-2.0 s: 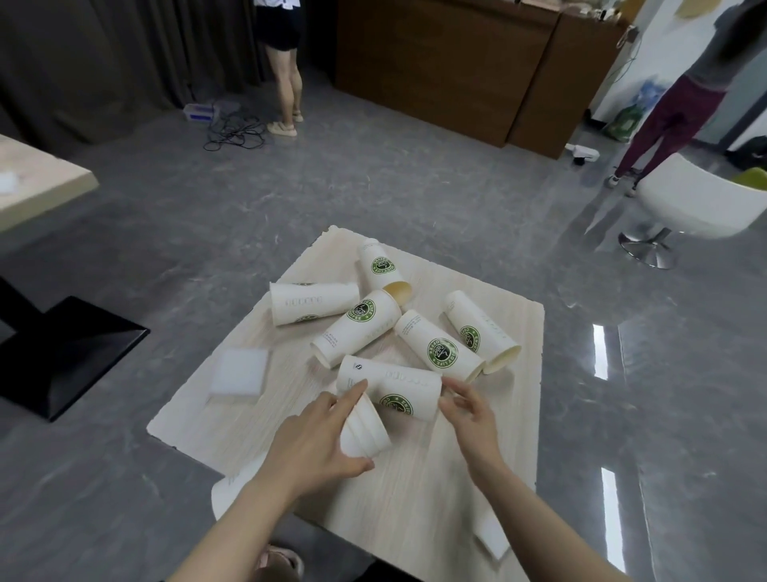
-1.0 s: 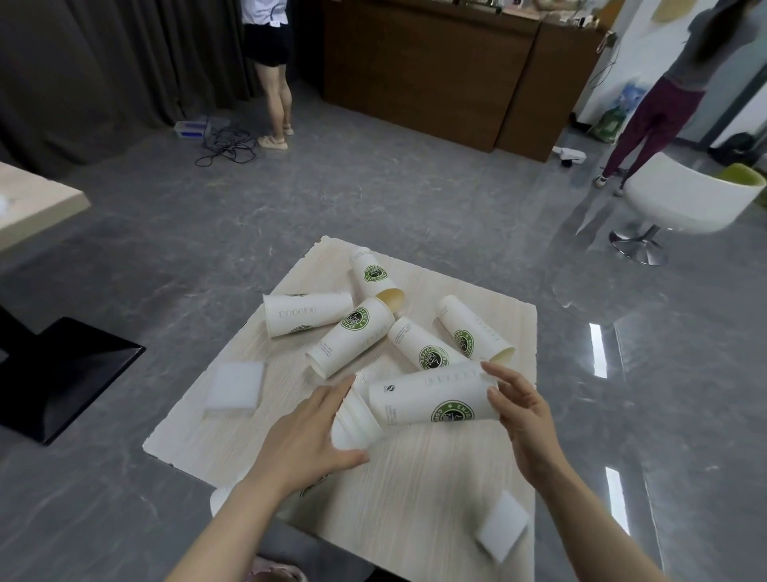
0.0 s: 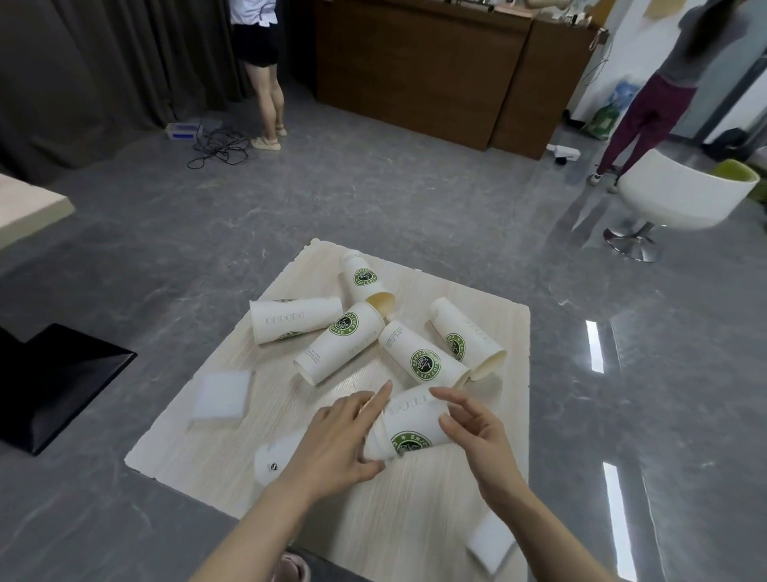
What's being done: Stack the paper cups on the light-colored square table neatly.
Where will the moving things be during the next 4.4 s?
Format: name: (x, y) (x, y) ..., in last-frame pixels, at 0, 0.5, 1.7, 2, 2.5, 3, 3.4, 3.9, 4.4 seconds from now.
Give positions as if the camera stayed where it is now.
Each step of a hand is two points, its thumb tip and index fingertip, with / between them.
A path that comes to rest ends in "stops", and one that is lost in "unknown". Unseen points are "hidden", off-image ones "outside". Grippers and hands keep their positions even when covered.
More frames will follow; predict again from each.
stack of white paper cups: (326, 442) (346, 432) (300, 458) (305, 460) (324, 453) (304, 440) (311, 442) (299, 444) (276, 448)
white paper cup with green logo: (405, 426) (390, 419) hidden hidden hidden hidden hidden hidden hidden
white paper cup with green logo: (421, 358) (421, 358) (425, 395) (399, 420) (375, 420) hidden hidden hidden hidden
white paper cup with green logo: (465, 337) (465, 337) (465, 337) (465, 337) (465, 337) (463, 335) (474, 355) (427, 385) (359, 400)
left hand: (388, 464)/(387, 378) (413, 452)/(402, 361) (369, 463)/(353, 377) (379, 470)/(366, 380) (382, 460)/(367, 374) (362, 450)/(350, 369) (368, 453)/(357, 370) (363, 449)/(346, 364) (351, 448)/(335, 362)
right hand: (434, 418)/(431, 394) (399, 430)/(389, 405) (478, 397)/(479, 369) (440, 416)/(437, 393) (421, 394)/(425, 369) (467, 361)/(472, 347) (492, 373)/(504, 349) (472, 380)/(474, 353) (392, 392)/(387, 369)

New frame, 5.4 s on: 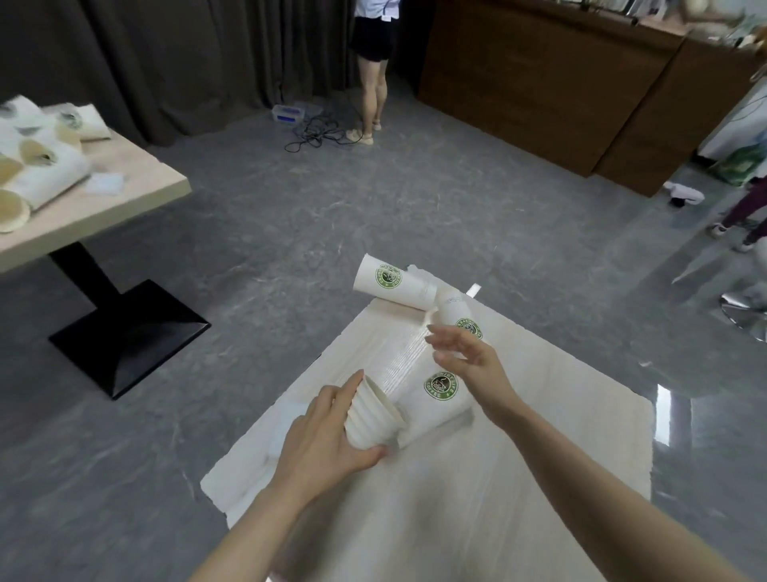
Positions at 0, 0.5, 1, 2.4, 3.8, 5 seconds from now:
stack of white paper cups: (324, 451) (293, 413) (273, 407) (356, 506) (371, 502) (333, 491)
white paper cup with green logo: (378, 412) (336, 372) (313, 362) hidden hidden hidden
white paper cup with green logo: (394, 282) (378, 297) (372, 319) (461, 403) (426, 460) (388, 440)
white paper cup with green logo: (434, 398) (434, 398) (434, 398) (434, 398) (434, 398) (439, 421)
left hand: (388, 449)/(361, 365) (351, 403)/(321, 337) (331, 396)/(298, 332) (437, 498)/(402, 397) (443, 521)/(411, 405) (397, 483)/(366, 386)
right hand: (434, 359)/(427, 334) (375, 313)/(366, 273) (359, 328)/(341, 290) (473, 394)/(509, 364) (443, 474)/(431, 453) (475, 429)/(467, 406)

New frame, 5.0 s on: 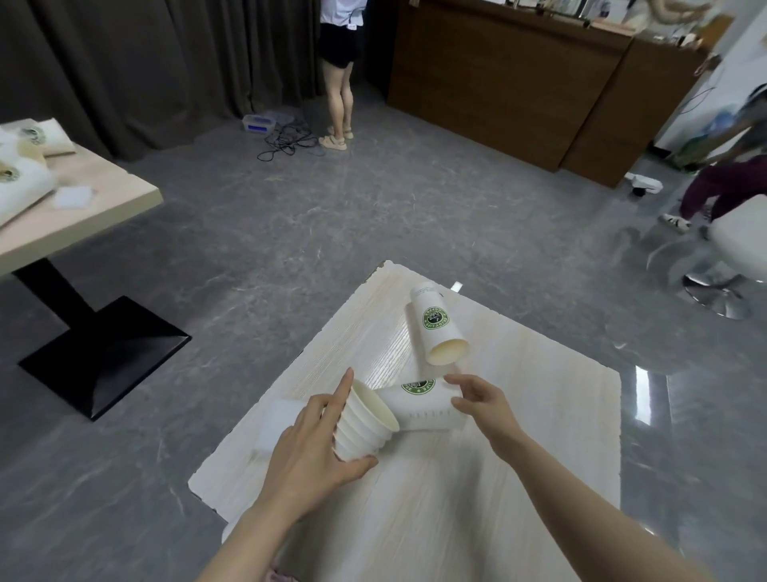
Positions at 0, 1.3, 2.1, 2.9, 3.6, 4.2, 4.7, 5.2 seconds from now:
stack of white paper cups: (318, 468) (338, 517) (346, 500) (321, 450) (352, 476) (374, 491) (410, 465) (463, 425)
white paper cup with green logo: (419, 403) (458, 447) (409, 457) (377, 404) (415, 429) hidden hidden hidden
white paper cup with green logo: (437, 324) (437, 324) (437, 324) (436, 320) (453, 361) (494, 404) (464, 408) (464, 377)
left hand: (379, 457)/(344, 367) (417, 522)/(404, 417) (428, 495)/(412, 395) (387, 442)/(361, 355) (423, 472)/(404, 375) (451, 491)/(432, 389) (471, 478)/(447, 375) (477, 432)/(440, 345)
right hand: (454, 406)/(444, 385) (508, 451)/(505, 422) (429, 465)/(421, 426) (406, 350)/(421, 332) (491, 391)/(499, 338) (556, 422)/(545, 371) (522, 418)/(520, 365) (499, 420)/(506, 360)

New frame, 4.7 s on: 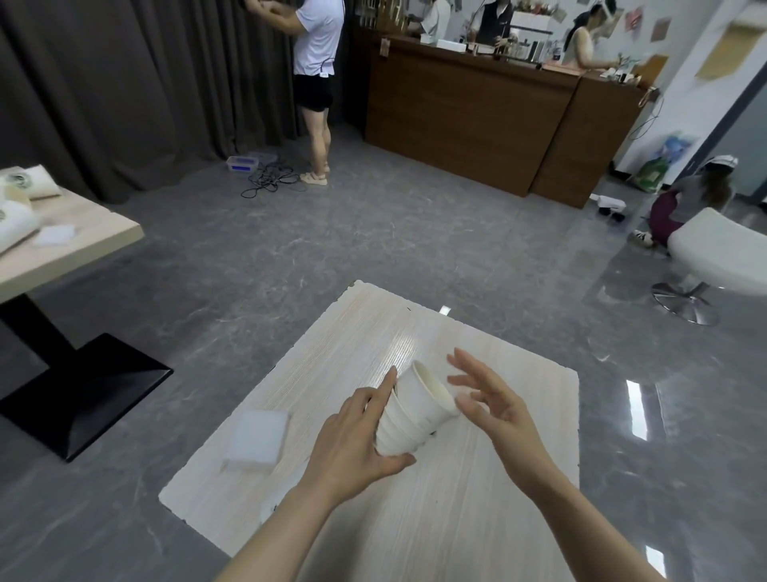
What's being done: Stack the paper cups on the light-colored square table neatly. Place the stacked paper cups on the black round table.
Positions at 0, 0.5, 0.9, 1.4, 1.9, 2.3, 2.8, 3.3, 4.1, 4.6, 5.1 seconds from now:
stack of white paper cups: (360, 450) (404, 408) (419, 395) (545, 454) outside hidden hidden hidden hidden hidden hidden
white paper cup with green logo: (417, 402) (414, 374) (430, 359) (583, 417) hidden hidden hidden hidden hidden hidden hidden
left hand: (417, 460)/(391, 366) (417, 413)/(383, 339) (421, 381)/(397, 321) (565, 441)/(549, 349) unknown
right hand: (452, 396)/(452, 353) (431, 398)/(441, 349) (440, 387)/(458, 337) (576, 466)/(637, 407) unknown

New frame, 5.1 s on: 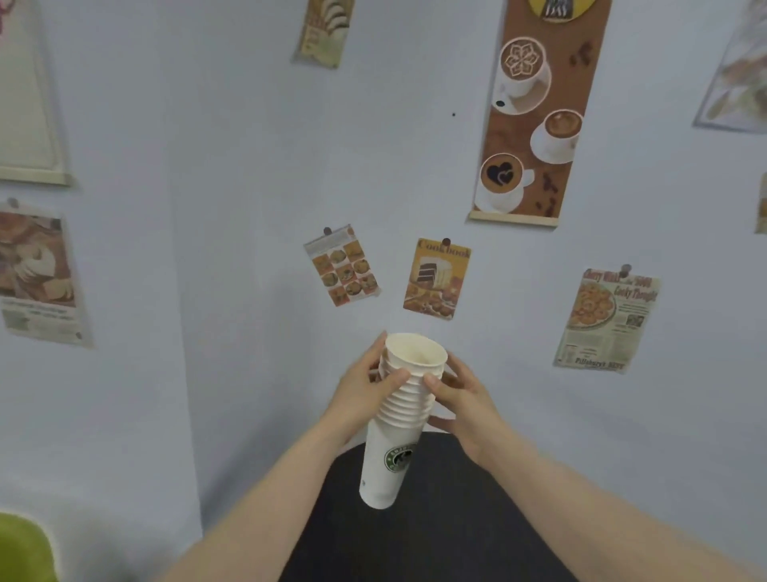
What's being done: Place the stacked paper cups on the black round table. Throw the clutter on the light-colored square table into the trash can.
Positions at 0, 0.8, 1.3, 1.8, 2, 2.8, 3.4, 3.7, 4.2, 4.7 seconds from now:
stack of white paper cups: (400, 420) (394, 290) (398, 289) (399, 322) (399, 332) (410, 343) hidden hidden hidden hidden
white paper cup with green logo: (415, 356) (397, 253) (401, 253) (402, 290) (402, 305) (415, 314) hidden hidden hidden hidden
left hand: (410, 365)/(392, 325) (399, 265)/(384, 241) (403, 263)/(390, 240) (403, 302)/(391, 283) (402, 317)/(393, 298) (515, 487)/(517, 468) unknown
right hand: (420, 377)/(435, 350) (408, 271)/(421, 248) (413, 269)/(425, 248) (408, 302)/(418, 293) (410, 319)/(420, 307) (532, 480)/(541, 461) unknown

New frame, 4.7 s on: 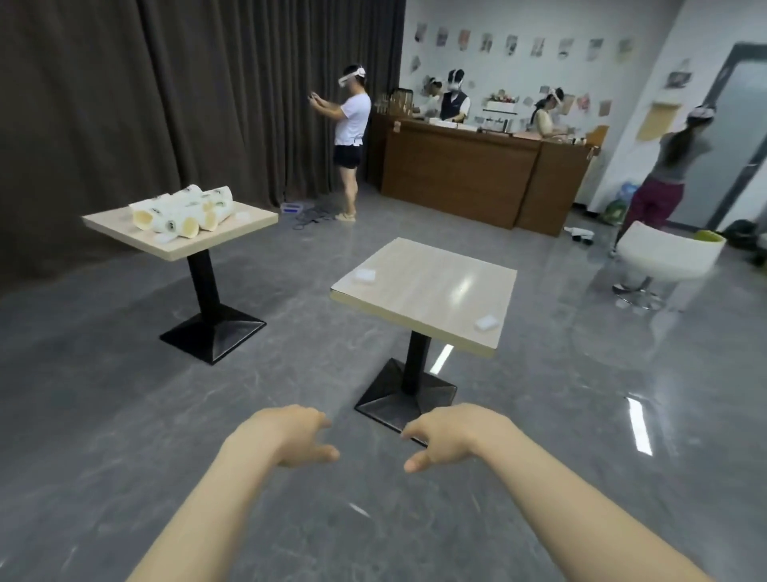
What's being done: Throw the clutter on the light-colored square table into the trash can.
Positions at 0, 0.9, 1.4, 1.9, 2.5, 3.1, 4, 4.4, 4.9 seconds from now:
square white sponge: (364, 275) (364, 275) (369, 269) (369, 287) (409, 274) (486, 316) outside outside hidden
small white sponge: (487, 322) (487, 322) (488, 319) (448, 297) (450, 286) (509, 337) outside outside outside
left hand: (340, 449)/(334, 412) (381, 299)/(379, 291) (370, 265)/(373, 260) (372, 285)/(382, 270) (411, 267)/(422, 258) (476, 309)/(504, 302) outside unknown
right hand: (402, 465)/(398, 428) (457, 318)/(467, 311) (462, 323)/(477, 324) (433, 306)/(441, 301) (444, 289)/(444, 289) (488, 339)/(495, 331) outside outside outside

